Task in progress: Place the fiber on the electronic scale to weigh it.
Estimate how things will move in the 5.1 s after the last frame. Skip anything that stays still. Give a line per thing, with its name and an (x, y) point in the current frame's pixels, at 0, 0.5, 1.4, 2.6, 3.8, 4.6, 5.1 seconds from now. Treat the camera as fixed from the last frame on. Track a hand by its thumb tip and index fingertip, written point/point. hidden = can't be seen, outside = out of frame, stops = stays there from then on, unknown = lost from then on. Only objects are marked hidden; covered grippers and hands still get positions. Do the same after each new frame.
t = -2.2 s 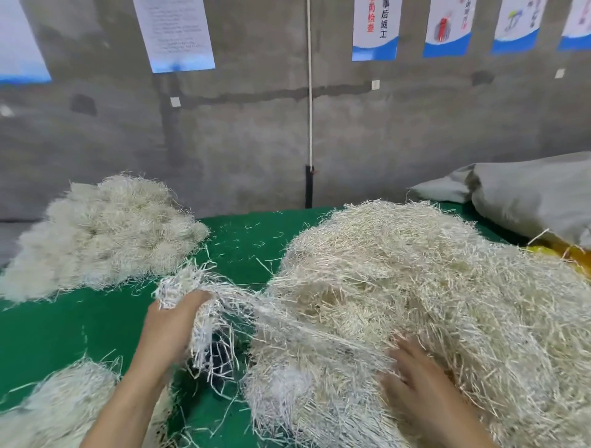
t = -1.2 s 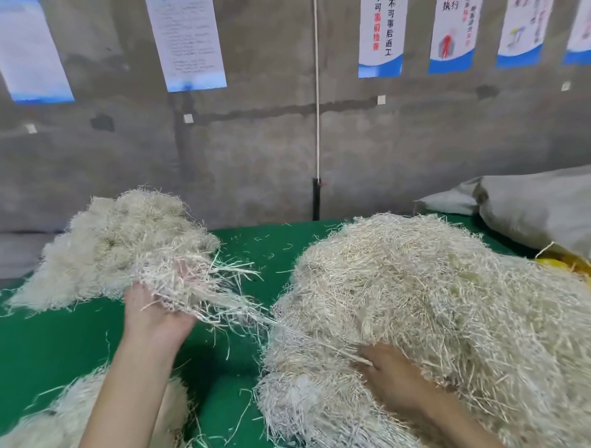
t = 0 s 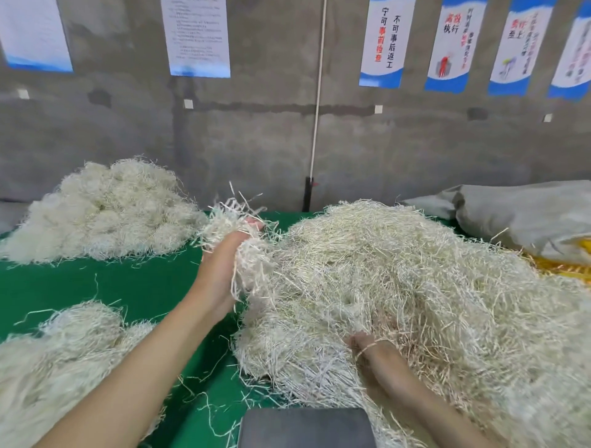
bundle of pale fiber: (238, 245) (276, 286) (307, 321) (264, 334) (306, 441) (292, 431) (292, 431)
left hand: (252, 232)/(251, 233) (290, 291)/(290, 281) (308, 320)/(307, 285) (292, 304)/(286, 300) outside/(338, 424) (281, 323)/(288, 328) (298, 324)/(303, 304)
right hand: (350, 338)/(344, 355) (394, 341)/(410, 294) (340, 300)/(341, 229) (295, 361)/(295, 328) outside/(308, 415) (352, 343)/(341, 352) (292, 328)/(282, 319)

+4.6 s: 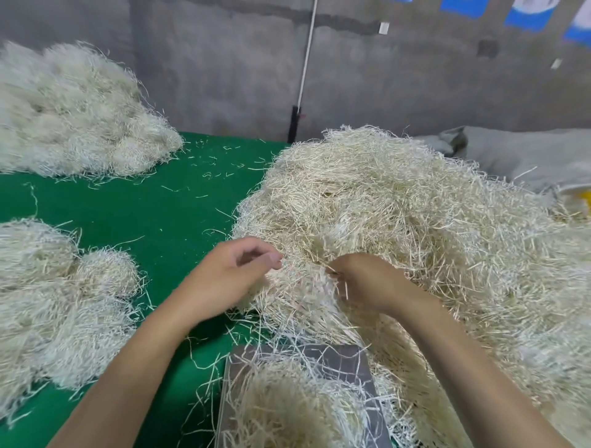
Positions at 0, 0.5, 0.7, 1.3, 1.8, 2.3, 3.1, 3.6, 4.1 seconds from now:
tuft of pale fiber: hidden (284, 251) (251, 219) (253, 243) (173, 210) (253, 240) (249, 211) (357, 219) (437, 210)
left hand: (277, 257)/(284, 262) (303, 259)/(304, 237) (273, 222)/(289, 261) (230, 217)/(247, 228) (157, 184)/(177, 195) (254, 243)/(241, 266) (272, 220)/(271, 235) (305, 273)/(291, 216) (255, 239)/(279, 248)
right hand: (350, 281)/(338, 290) (290, 263)/(279, 253) (261, 247)/(247, 185) (311, 265)/(301, 242) (364, 237)/(363, 203) (343, 234)/(355, 213) (243, 284)/(263, 172) (353, 206)/(349, 211) (467, 172)/(419, 182)

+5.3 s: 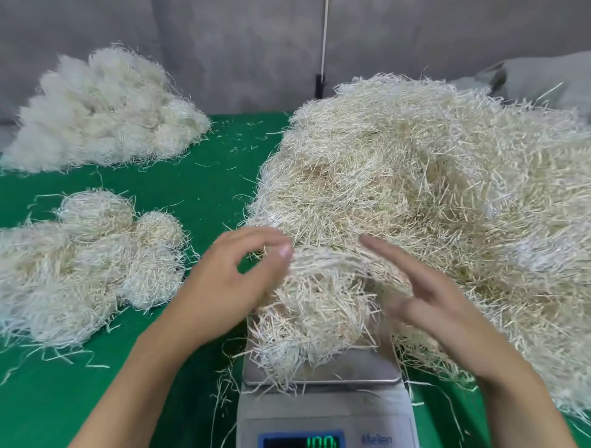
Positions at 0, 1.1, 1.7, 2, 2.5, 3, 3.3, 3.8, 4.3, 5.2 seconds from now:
tuft of pale fiber: hidden hidden hidden hidden (296, 183) (267, 189) (294, 195) (283, 185) (224, 185) (376, 137)
left hand: (288, 245)/(297, 233) (328, 214)/(330, 230) (276, 183)/(283, 184) (297, 206)/(297, 196) (297, 182)/(306, 168) (247, 164)/(255, 173) (282, 183)/(296, 186) (244, 161)/(254, 182) (220, 157)/(212, 150) (305, 142)/(300, 78)
right hand: (380, 302)/(358, 236) (378, 263)/(365, 248) (389, 202)/(378, 189) (345, 206)/(333, 202) (308, 192)/(288, 175) (312, 193)/(308, 189) (323, 184)/(319, 188) (356, 190)/(345, 181) (341, 151)/(341, 132) (389, 115)/(393, 117)

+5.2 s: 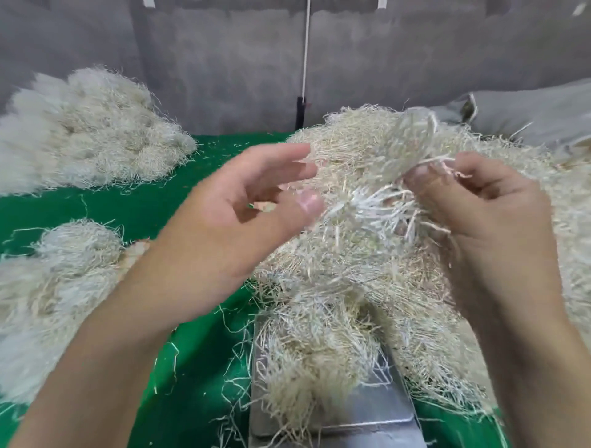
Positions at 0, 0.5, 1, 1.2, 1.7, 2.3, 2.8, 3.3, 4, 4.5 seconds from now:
tuft of pale fiber: (397, 189) (345, 95) (337, 296) hidden hidden hidden hidden hidden hidden hidden
left hand: (340, 202)/(326, 135) (311, 136)/(348, 92) (295, 292)/(300, 277) (327, 277)/(341, 239) (334, 312)/(340, 274) (327, 349)/(333, 309) (313, 270)/(330, 251) (329, 269)/(334, 260) (323, 260)/(331, 256) (272, 224)/(287, 227)
right hand: (411, 171)/(413, 172) (350, 117)/(350, 124) (374, 323)/(395, 314) (429, 317)/(444, 270) (344, 319)/(335, 296) (345, 349)/(332, 353) (418, 307)/(403, 271) (418, 300)/(402, 271) (404, 307)/(388, 281) (427, 247)/(412, 242)

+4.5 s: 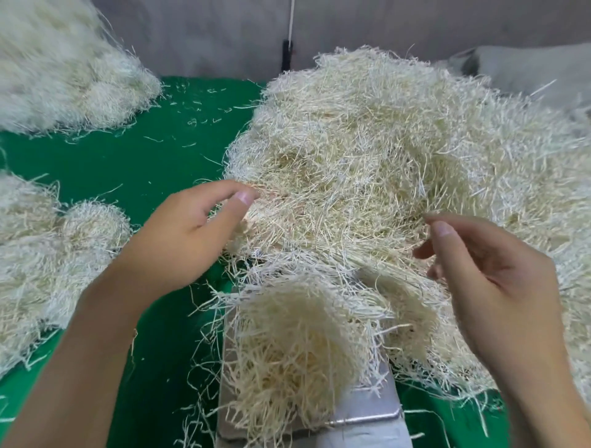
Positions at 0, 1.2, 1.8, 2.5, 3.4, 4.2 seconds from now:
small wisp of pale fiber: hidden (241, 137) (263, 162) (258, 76) (331, 286) hidden
left hand: (246, 191)/(265, 195) (238, 93)/(271, 127) (242, 124)/(204, 177) (247, 22)/(275, 99) (316, 307)/(310, 287) (307, 218)/(327, 218)
right hand: (442, 229)/(423, 222) (258, 133)/(237, 59) (335, 177)/(328, 182) (290, 88)/outside (337, 322)/(339, 304) (452, 247)/(432, 263)

